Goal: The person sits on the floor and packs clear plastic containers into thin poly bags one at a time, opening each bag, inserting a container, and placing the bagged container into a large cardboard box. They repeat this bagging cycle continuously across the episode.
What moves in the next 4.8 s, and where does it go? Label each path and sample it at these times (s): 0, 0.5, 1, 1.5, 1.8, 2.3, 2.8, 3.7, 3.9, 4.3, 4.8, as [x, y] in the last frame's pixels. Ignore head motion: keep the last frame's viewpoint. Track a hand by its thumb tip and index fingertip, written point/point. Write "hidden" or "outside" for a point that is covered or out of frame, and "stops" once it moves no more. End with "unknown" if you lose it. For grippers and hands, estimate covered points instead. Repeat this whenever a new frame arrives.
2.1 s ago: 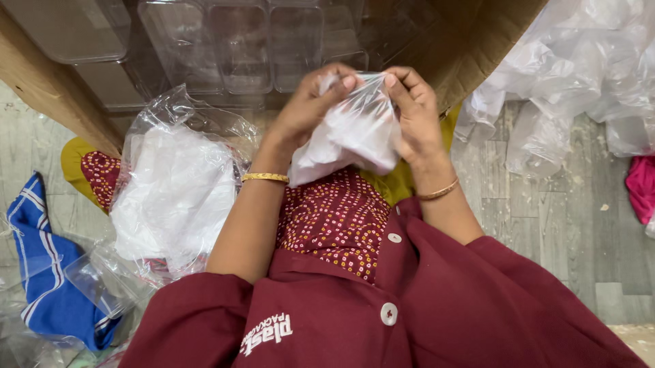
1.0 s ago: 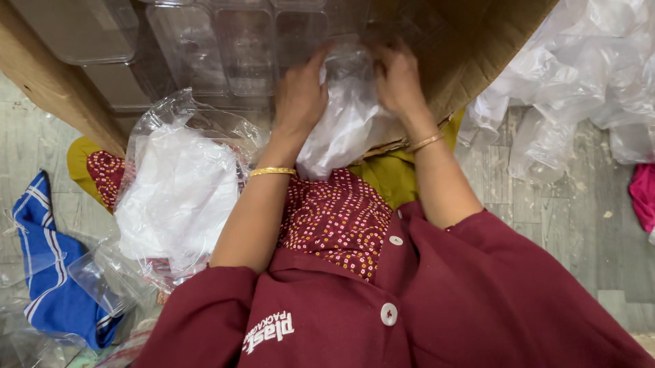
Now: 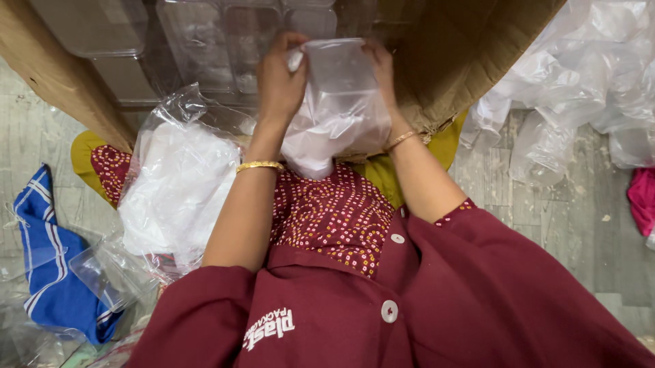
bunch of white poly bags: [315, 141] [331, 150] [327, 159] [329, 160] [332, 163] [332, 161] [310, 163] [315, 173] [317, 172] [321, 176] [323, 177]
thin clear poly bag: [343, 97] [449, 137] [518, 130] stops
clear plastic container: [340, 77] [460, 122] [518, 130] stops
clear plastic container: hidden hidden hidden hidden hidden hidden [368, 108] [355, 119] [361, 117] [363, 119] [368, 125]
left hand: [306, 49]/[304, 36] [340, 92]/[349, 100] [327, 110]/[335, 119] [328, 110]/[336, 117] [329, 113]/[338, 117] [328, 111]/[337, 116] [324, 128]/[320, 75] [339, 154]/[334, 86] [342, 154]/[338, 87] [346, 159]/[349, 82] [351, 161]/[357, 85]
right hand: [357, 40]/[348, 38] [531, 107]/[506, 94] [524, 149]/[533, 144] [398, 31]/[412, 3] [382, 13]/outside [402, 5]/outside [403, 131]/[390, 120] [375, 138]/[377, 100] [395, 109]/[400, 71] [375, 155]/[383, 83] [375, 165]/[377, 97]

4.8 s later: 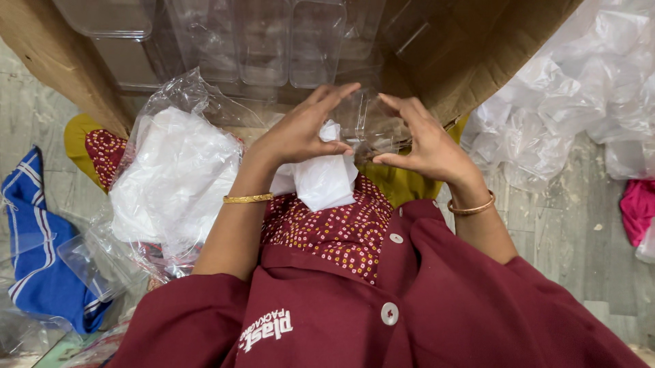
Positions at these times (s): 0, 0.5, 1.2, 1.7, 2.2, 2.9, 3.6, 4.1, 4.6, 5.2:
bunch of white poly bags: [322, 174] [325, 173] [333, 140] [331, 145] [333, 154] [331, 147] [336, 137] [324, 137] [350, 135] [350, 141]
clear plastic container: [370, 123] [374, 125] [364, 80] [364, 70] [364, 70] [364, 70] [356, 76] [350, 81] [563, 105] hidden
thin clear poly bag: hidden hidden hidden [351, 130] [351, 123] [357, 127] [382, 138] [343, 98] [560, 106] hidden
left hand: [351, 159]/[360, 82] [365, 133]/[359, 86] [324, 68]/[331, 73] [338, 91]/[338, 75] [343, 91]/[346, 93] [342, 80]/[329, 81] [355, 68]/[367, 60] [315, 30]/[314, 24] [366, 75]/[366, 67] [360, 76]/[368, 94]
right hand: [374, 164]/[381, 95] [371, 166]/[382, 98] [350, 96]/[406, 51] [354, 99]/[353, 96] [360, 88]/[359, 81] [422, 72]/[416, 72] [422, 63]/[421, 58] [379, 37]/[355, 49] [620, 128]/[600, 102] [508, 84]/[519, 66]

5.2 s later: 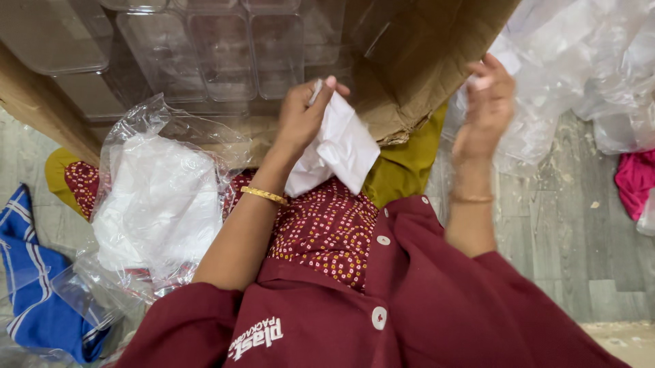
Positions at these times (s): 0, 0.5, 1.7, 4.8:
bunch of white poly bags: [333, 145] [330, 173] [304, 205] [299, 206]
pile of bagged containers: [568, 61] [536, 90] outside outside
left hand: [334, 80]/[345, 96] [343, 118]/[344, 134] [308, 165]/[305, 174] [306, 164]/[303, 170]
right hand: [481, 72]/[492, 53] [471, 140]/[545, 131] outside [538, 23]/[550, 28]

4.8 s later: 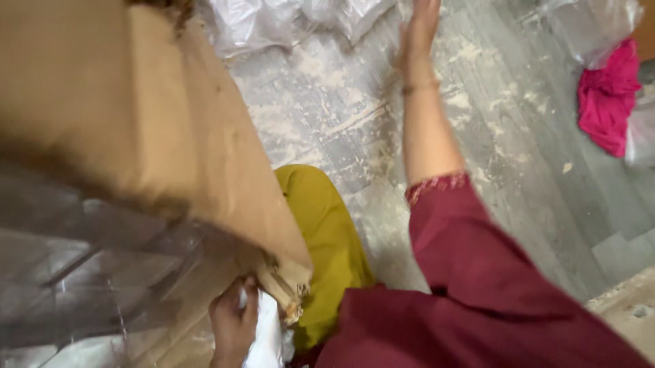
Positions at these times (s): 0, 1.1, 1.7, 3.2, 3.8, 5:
bunch of white poly bags: [266, 332] outside [203, 305] [187, 320] [201, 321] [198, 325]
pile of bagged containers: [297, 15] hidden hidden [304, 340] stops
thin clear poly bag: hidden hidden hidden [143, 314] [169, 300] [171, 310]
clear plastic container: hidden hidden hidden hidden [133, 252] [153, 278]
left hand: [251, 283]/[254, 284] outside [106, 300]/[133, 278] [102, 267]/[92, 267] [117, 262]/[94, 256] [94, 276]/[75, 275]
right hand: outside [230, 233]/[219, 215] [228, 221]/[233, 207] [148, 222]/[142, 223] [176, 253]/[154, 230] [131, 247]/[129, 236]

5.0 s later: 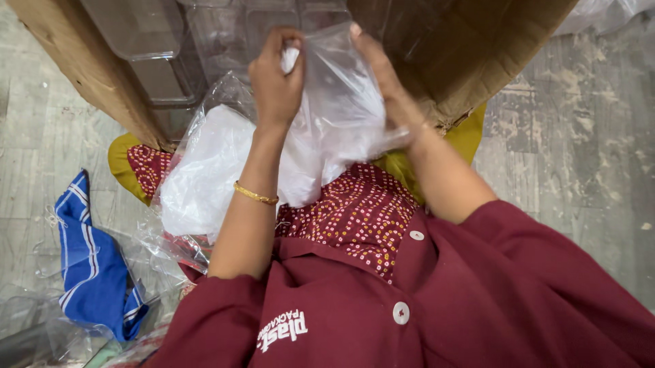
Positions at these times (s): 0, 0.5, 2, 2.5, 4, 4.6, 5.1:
bunch of white poly bags: [309, 148] [327, 127] [334, 144] [303, 125] [364, 137] [365, 136] [360, 141]
thin clear poly bag: [346, 92] [543, 141] [591, 52] stops
clear plastic container: [340, 72] [545, 139] [591, 52] stops
thin clear poly bag: hidden hidden [346, 106] [349, 73] [530, 112] [537, 84] [546, 53]
clear plastic container: hidden [325, 36] [325, 36] hidden [540, 112] [544, 83] [548, 51]
left hand: [295, 50]/[293, 37] [304, 37]/[322, 43] [329, 69]/[327, 80] [303, 27]/[295, 9] [366, 47]/[379, 64] [353, 46]/[377, 69] [377, 76]/[384, 69]
right hand: [344, 41]/[331, 44] [595, 128]/[582, 114] [358, 71]/[352, 70] outside/[368, 2] [590, 122]/[566, 115] [546, 41]/[573, 23] [393, 102]/[394, 92]

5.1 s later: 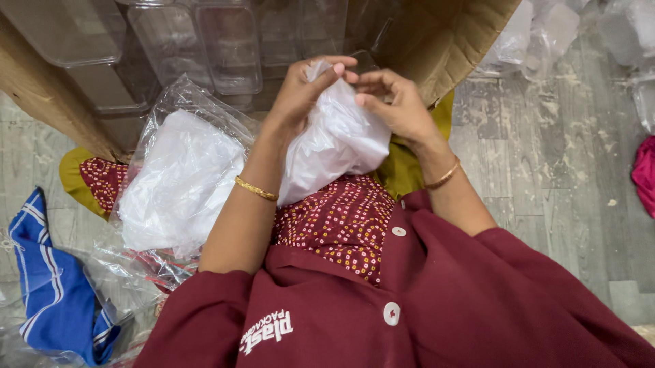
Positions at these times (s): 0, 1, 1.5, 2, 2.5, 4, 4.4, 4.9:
bunch of white poly bags: [333, 138] [331, 141] [322, 139] [340, 156] [351, 168] [335, 161] stops
thin clear poly bag: [346, 107] [372, 105] [338, 93] [347, 76] [299, 93] hidden hidden hidden
clear plastic container: [360, 63] [360, 63] [360, 63] [346, 84] [302, 96] hidden hidden hidden
clear plastic container: hidden hidden hidden hidden hidden [376, 23] [379, 13] [321, 43]
left hand: [343, 71]/[351, 63] [357, 71]/[345, 64] [313, 47]/[314, 37] [326, 94]/[329, 92] [331, 78]/[345, 71] [329, 94]/[343, 102] [332, 95]/[345, 102] [335, 98]/[345, 109]
right hand: [363, 97]/[364, 87] [411, 84]/[408, 77] [375, 70]/[366, 51] [362, 92]/[362, 78] [355, 107]/[346, 51] unknown

